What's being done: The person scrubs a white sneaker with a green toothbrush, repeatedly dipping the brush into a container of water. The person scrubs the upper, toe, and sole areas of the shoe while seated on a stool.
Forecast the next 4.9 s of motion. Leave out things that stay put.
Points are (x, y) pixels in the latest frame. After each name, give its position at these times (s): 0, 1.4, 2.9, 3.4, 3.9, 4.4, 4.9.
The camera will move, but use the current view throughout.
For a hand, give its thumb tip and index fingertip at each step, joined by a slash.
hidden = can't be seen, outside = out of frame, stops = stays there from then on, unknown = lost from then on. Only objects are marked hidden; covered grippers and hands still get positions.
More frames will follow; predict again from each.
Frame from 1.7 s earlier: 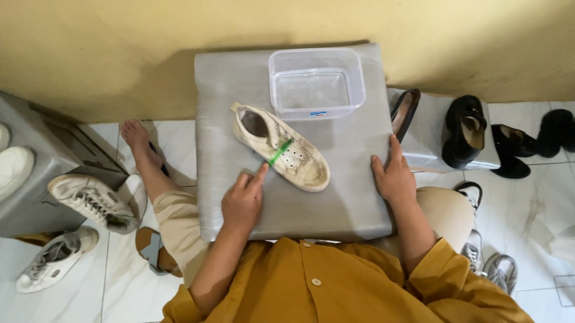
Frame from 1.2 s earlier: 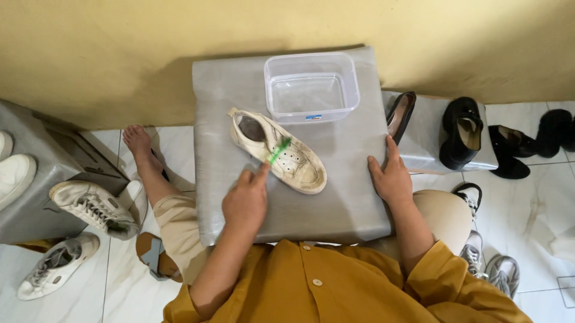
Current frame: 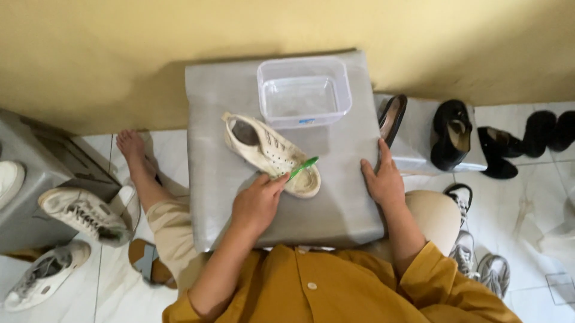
green toothbrush: (299, 170) (245, 142) (285, 174) (288, 174) (285, 177) (284, 181) (290, 184)
left hand: (279, 190)/(289, 178) (232, 170)/(235, 153) (259, 200)/(272, 183) (261, 203)/(276, 185) (262, 202)/(274, 187) (261, 204)/(273, 191) (262, 207)/(277, 193)

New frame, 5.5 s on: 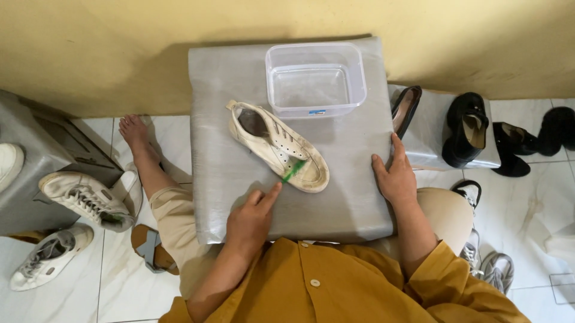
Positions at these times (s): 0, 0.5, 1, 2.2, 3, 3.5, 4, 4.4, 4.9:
green toothbrush: (290, 174) (300, 188) (301, 187) (287, 178) (261, 154) (257, 144) (258, 151) (294, 172) (297, 187)
left hand: (263, 203)/(280, 187) (269, 212)/(284, 200) (267, 213)/(282, 199) (258, 205)/(275, 186) (243, 184)/(250, 165) (240, 172)/(248, 155) (240, 178)/(247, 161) (266, 197)/(281, 180) (271, 207)/(282, 196)

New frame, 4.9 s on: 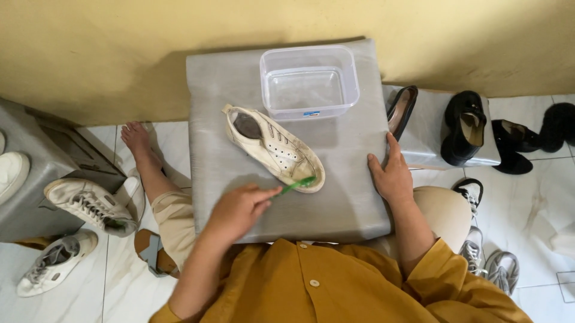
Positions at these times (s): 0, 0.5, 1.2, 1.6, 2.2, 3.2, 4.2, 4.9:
green toothbrush: (295, 186) (290, 85) (291, 54) (263, 100) (277, 149) (281, 175) (265, 163) (277, 178)
left hand: (269, 205)/(281, 195) (270, 96)/(274, 97) (263, 86)/(276, 65) (246, 140)/(252, 114) (258, 176)/(270, 159) (259, 197)/(270, 182) (243, 190)/(254, 172) (253, 203)/(266, 188)

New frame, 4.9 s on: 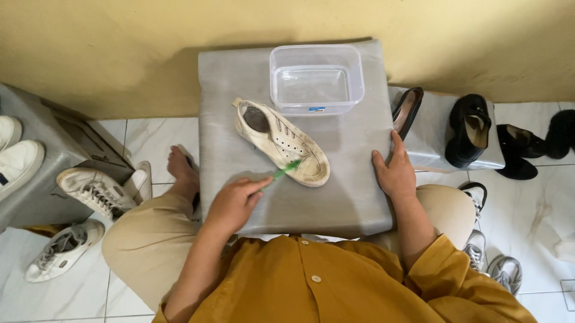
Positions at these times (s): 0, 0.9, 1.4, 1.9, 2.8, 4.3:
green toothbrush: (283, 171) (270, 154) (265, 143) (267, 142) (290, 161) (269, 149)
left hand: (259, 195)/(272, 180) (247, 181)/(259, 165) (245, 176)/(254, 155) (249, 172)/(259, 152) (267, 183)/(279, 167) (246, 178)/(257, 159)

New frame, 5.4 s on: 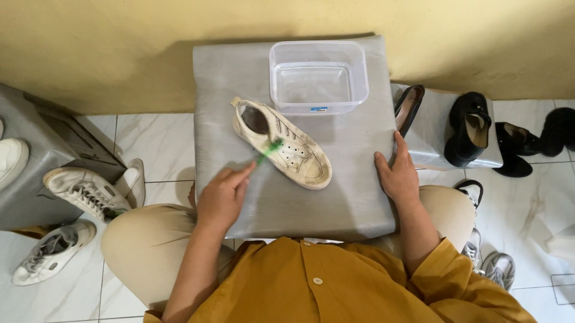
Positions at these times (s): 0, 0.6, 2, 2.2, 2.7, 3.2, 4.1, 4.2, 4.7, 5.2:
green toothbrush: (267, 153) (284, 173) (244, 145) (286, 168) (287, 166) (264, 147) (284, 162) (264, 142) (295, 162) (277, 148)
left hand: (245, 184)/(255, 166) (260, 197)/(273, 182) (226, 176)/(235, 156) (262, 192)/(275, 177) (262, 190)/(273, 175) (246, 178)/(255, 160) (261, 183)/(273, 168) (246, 174)/(253, 155) (269, 186)/(285, 167) (254, 178)/(267, 159)
right hand: (377, 153)/(397, 132) (377, 153)/(397, 132) (378, 153)/(397, 132) (378, 152)/(397, 131) (377, 152)/(396, 131) (377, 152)/(397, 131) (359, 162)/(401, 131) (347, 169)/(371, 137) stops

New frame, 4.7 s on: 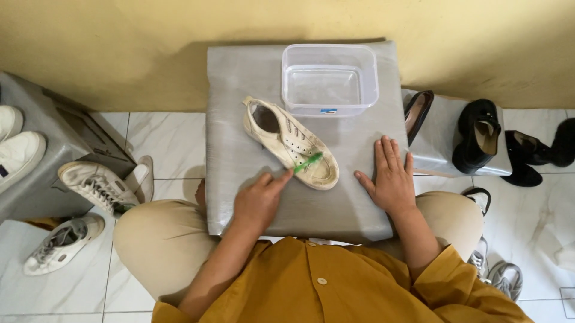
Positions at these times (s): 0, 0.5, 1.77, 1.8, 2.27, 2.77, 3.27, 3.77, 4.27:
green toothbrush: (304, 165) (287, 151) (274, 143) (271, 142) (273, 145) (292, 156) (282, 149) (296, 157) (311, 170)
left hand: (277, 188)/(293, 170) (263, 180)/(277, 162) (251, 173)/(264, 153) (247, 170)/(260, 151) (252, 171)/(264, 154) (266, 179)/(279, 163) (262, 180)/(275, 161) (271, 182)/(285, 167) (280, 191)/(296, 177)

